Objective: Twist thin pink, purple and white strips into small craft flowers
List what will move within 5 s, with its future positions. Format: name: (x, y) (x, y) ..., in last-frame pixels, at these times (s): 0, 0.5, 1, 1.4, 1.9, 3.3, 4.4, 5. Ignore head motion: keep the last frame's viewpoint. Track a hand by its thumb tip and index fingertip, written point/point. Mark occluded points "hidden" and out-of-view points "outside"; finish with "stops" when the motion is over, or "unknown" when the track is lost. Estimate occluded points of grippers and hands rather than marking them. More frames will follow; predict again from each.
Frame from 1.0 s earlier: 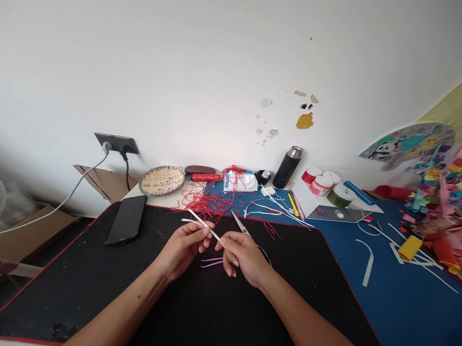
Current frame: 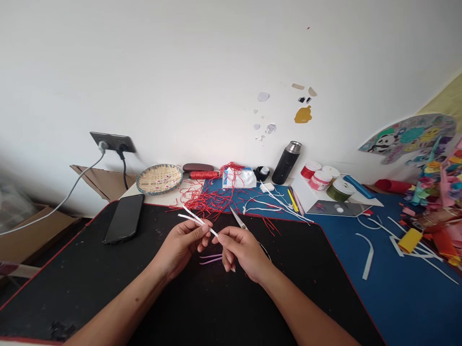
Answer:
thin white strips: (202, 223) (202, 223) (200, 222) (213, 234) (216, 238) (216, 240) stops
left hand: (211, 227)/(212, 226) (212, 231)/(214, 226) (207, 226)/(211, 227) (218, 239)/(220, 246) (220, 243)/(221, 250) (223, 247)/(223, 260) (225, 242)/(224, 253) (225, 242)/(226, 255)
right hand: (218, 233)/(214, 243) (218, 236)/(217, 246) (219, 233)/(215, 244) (221, 231)/(217, 234) (219, 234)/(220, 237) (220, 240)/(219, 242) (216, 241)/(214, 240) (215, 242)/(216, 240)

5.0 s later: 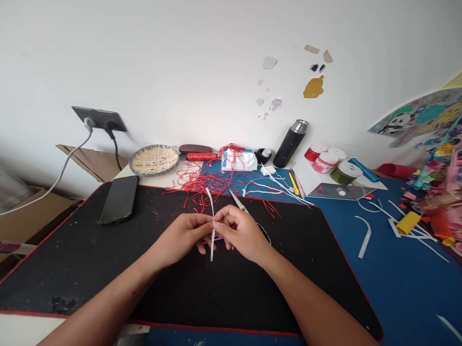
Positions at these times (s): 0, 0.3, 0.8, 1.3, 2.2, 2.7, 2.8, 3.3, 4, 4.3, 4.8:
left hand: (224, 223)/(225, 236) (223, 226)/(222, 241) (223, 227)/(229, 220) (220, 229)/(224, 208) (220, 227)/(225, 208) (222, 233)/(226, 209) (222, 232)/(226, 209) (222, 233)/(225, 213) (222, 228)/(214, 221) (222, 228)/(218, 225) (224, 224)/(218, 234)
right hand: (213, 223)/(215, 222) (214, 225)/(215, 223) (214, 221)/(216, 221) (215, 219)/(216, 225) (216, 218)/(220, 226) (218, 214)/(222, 223) (218, 213)/(222, 222) (219, 213)/(223, 222) (221, 210)/(219, 218) (220, 213)/(220, 221) (222, 210)/(221, 217)

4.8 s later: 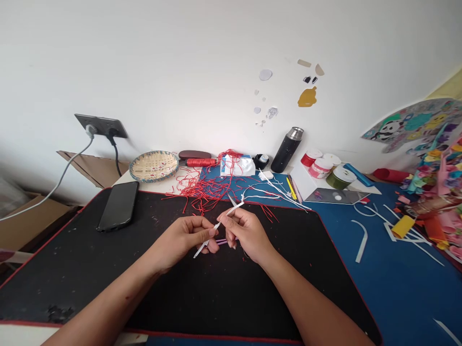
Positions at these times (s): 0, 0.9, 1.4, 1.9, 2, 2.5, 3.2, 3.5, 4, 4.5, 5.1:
thin white strips: (217, 226) (215, 226) (215, 226) (214, 226) (214, 226) (214, 229) (212, 232) (210, 232) (210, 231) (209, 237) (208, 228)
left hand: (222, 229)/(217, 239) (222, 227)/(218, 237) (221, 225)/(216, 235) (220, 225)/(216, 235) (220, 226)/(215, 236) (217, 226)/(212, 233) (218, 221)/(214, 226) (218, 221)/(211, 226) (219, 221)/(213, 230) (220, 227)/(215, 227) (217, 228)/(215, 226)
right hand: (221, 215)/(220, 222) (220, 222)/(220, 227) (218, 223)/(218, 233) (218, 223)/(216, 232) (217, 224)/(216, 233) (214, 228)/(210, 227) (214, 222)/(216, 224) (213, 223)/(214, 224) (214, 225)/(217, 231) (215, 222)/(217, 229) (217, 222)/(217, 229)

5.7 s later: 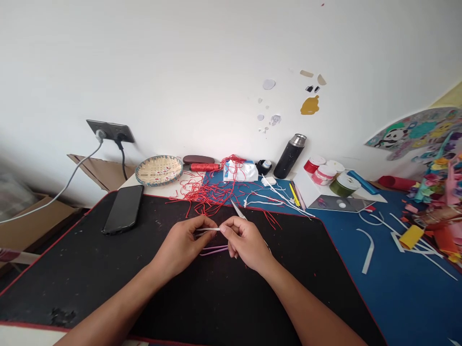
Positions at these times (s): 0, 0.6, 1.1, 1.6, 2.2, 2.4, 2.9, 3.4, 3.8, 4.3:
left hand: (217, 230)/(217, 233) (214, 232)/(215, 232) (213, 229)/(215, 229) (215, 228)/(219, 230) (218, 224)/(216, 232) (220, 225)/(218, 231) (218, 228)/(222, 223) stops

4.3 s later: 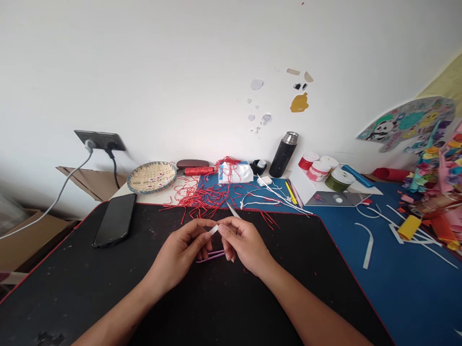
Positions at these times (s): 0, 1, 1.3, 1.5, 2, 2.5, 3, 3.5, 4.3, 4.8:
left hand: (212, 232)/(217, 227) (213, 232)/(214, 232) (211, 233)/(214, 236) (212, 234)/(215, 236) (211, 234)/(214, 237) (213, 232)/(213, 233) (219, 241)/(217, 235) (218, 238)/(216, 240) (216, 232)/(211, 239) (217, 231)/(212, 238)
right hand: (218, 223)/(215, 230) (218, 224)/(215, 231) (218, 225)/(216, 231) (218, 225)/(217, 231) (218, 224)/(216, 231) (217, 225)/(218, 235) (218, 226)/(221, 237) (218, 227)/(220, 237) (217, 225)/(214, 232) (217, 224)/(216, 233)

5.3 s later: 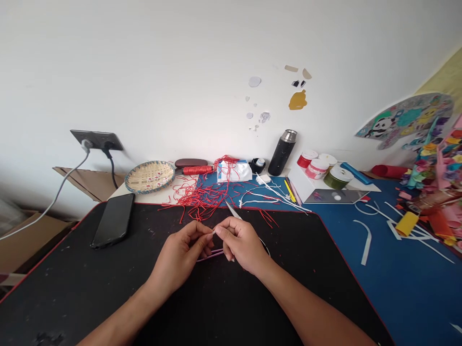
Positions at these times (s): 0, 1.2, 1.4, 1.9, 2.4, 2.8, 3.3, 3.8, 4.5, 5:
thin white strips: (213, 233) (213, 232) (212, 231) (206, 240) (207, 242) (208, 241) (208, 242) (211, 241) stops
left hand: (215, 234)/(213, 239) (213, 232)/(212, 237) (211, 234)/(212, 237) (214, 228)/(217, 243) (218, 234)/(214, 247) (220, 235)/(216, 249) (217, 230)/(216, 251) (217, 230)/(216, 245) (214, 235)/(211, 246) (214, 236)/(213, 247)

